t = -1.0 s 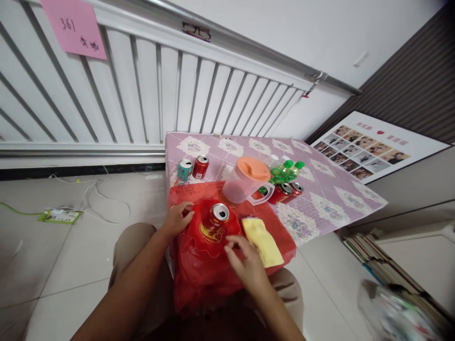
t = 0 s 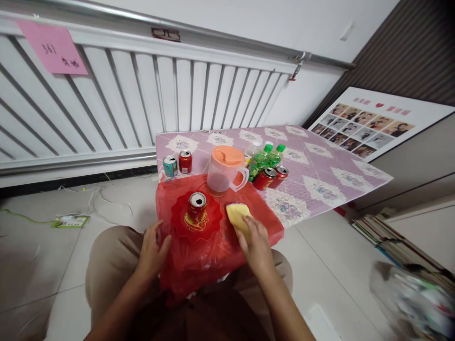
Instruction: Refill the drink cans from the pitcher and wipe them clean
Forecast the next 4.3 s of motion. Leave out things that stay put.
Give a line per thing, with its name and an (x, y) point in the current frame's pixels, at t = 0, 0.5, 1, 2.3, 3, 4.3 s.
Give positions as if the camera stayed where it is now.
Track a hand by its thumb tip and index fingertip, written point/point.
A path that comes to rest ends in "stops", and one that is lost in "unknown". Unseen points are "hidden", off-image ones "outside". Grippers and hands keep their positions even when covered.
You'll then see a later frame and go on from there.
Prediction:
yellow cloth: (240, 220) (249, 221) (220, 254) (234, 210) (270, 249) (146, 258)
left hand: (168, 234)/(164, 221) (172, 267)/(177, 247) (177, 268)/(179, 244) (171, 267)/(177, 247) (174, 274)/(177, 242) (148, 251)/(144, 245)
right hand: (238, 232)/(239, 218) (254, 228)/(252, 212) (234, 275)/(222, 245) (244, 218)/(241, 204) (274, 245)/(271, 228) (211, 233)/(208, 232)

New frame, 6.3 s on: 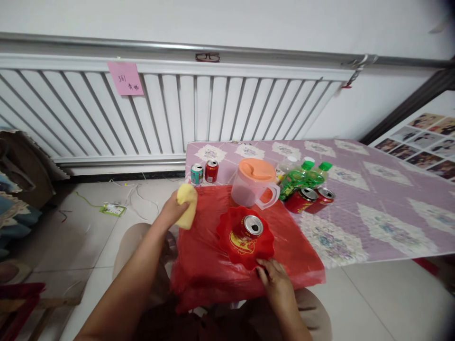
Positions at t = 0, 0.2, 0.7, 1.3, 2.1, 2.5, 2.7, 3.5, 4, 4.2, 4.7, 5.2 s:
red drink can: (250, 229) (250, 229) (250, 229) (250, 229) (250, 229) (250, 229) (250, 229) (250, 229) (221, 227) stops
red scalloped plate: (245, 239) (245, 238) (244, 237) (243, 238) (218, 238) (217, 239) (219, 243) stops
yellow cloth: (186, 205) (210, 199) (171, 196) (177, 264) (159, 266) (178, 296) (206, 304) (300, 259) (281, 249) (279, 247) (263, 250) (263, 250)
left hand: (188, 202)/(184, 191) (210, 199)/(208, 184) (176, 194)/(172, 186) (182, 259)/(181, 238) (166, 255)/(162, 238) (184, 285)/(189, 253) (211, 296)/(215, 260) (217, 264)/(217, 242) (221, 242)/(215, 208) (222, 242)/(221, 211) (219, 235)/(217, 212) (219, 234)/(217, 212)
right hand: (258, 264)/(255, 260) (259, 264)/(255, 260) (259, 264)/(255, 260) (259, 263)/(255, 260) (234, 262)/(230, 261) (235, 269)/(231, 258) (246, 281)/(245, 262) (296, 259)/(306, 244) (291, 249)/(297, 236) (285, 244)/(290, 231) (278, 195)/(277, 193) (274, 181)/(271, 189)

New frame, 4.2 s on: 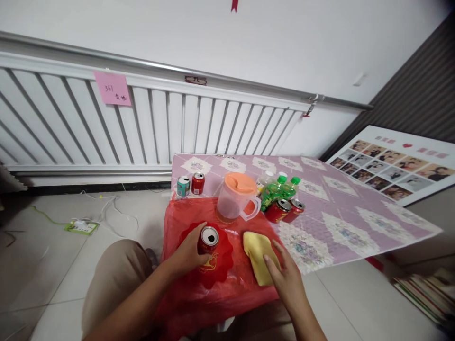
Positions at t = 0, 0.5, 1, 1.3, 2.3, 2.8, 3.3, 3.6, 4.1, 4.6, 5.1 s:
yellow cloth: (262, 257) (248, 262) stops
clear pitcher with orange lid: (236, 197) (236, 197) (236, 195) (238, 193) hidden (249, 236) (242, 237) (242, 238) (240, 234) stops
right hand: (266, 253)/(270, 240) (259, 206)/(258, 205) (255, 194)/(253, 201) (258, 187)/(256, 197) unknown

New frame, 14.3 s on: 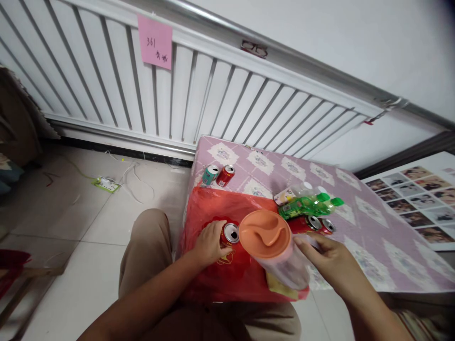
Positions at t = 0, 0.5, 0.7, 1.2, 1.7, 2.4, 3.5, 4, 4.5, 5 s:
yellow cloth: (279, 285) (279, 285) (279, 285) (279, 285) (286, 268) (325, 292) (263, 248) (248, 245) (257, 261) (251, 273)
clear pitcher with orange lid: (273, 248) (286, 211) (277, 200) (269, 199) stops
right hand: (294, 239)/(295, 246) (324, 213)/(314, 222) (311, 208)/(301, 216) (293, 207)/(283, 214) (276, 252)/(284, 241) (316, 277)/(311, 267) (261, 248)/(245, 237) (248, 248)/(237, 228) (252, 252)/(250, 228) (246, 255)/(242, 235)

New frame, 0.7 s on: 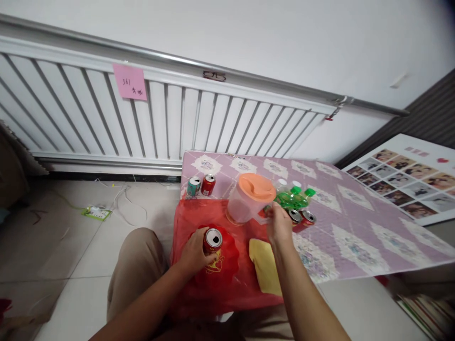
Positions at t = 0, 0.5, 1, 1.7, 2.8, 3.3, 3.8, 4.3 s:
yellow cloth: (264, 265) (264, 265) (267, 262) (303, 279) (237, 244) (223, 244) (233, 258) (231, 271)
right hand: (275, 200)/(271, 210) (264, 203)/(259, 211) (260, 250)/(268, 238) (297, 267)/(296, 260) (241, 247)/(226, 239) (229, 249)/(216, 231) (234, 252)/(229, 229) (229, 257)/(224, 238)

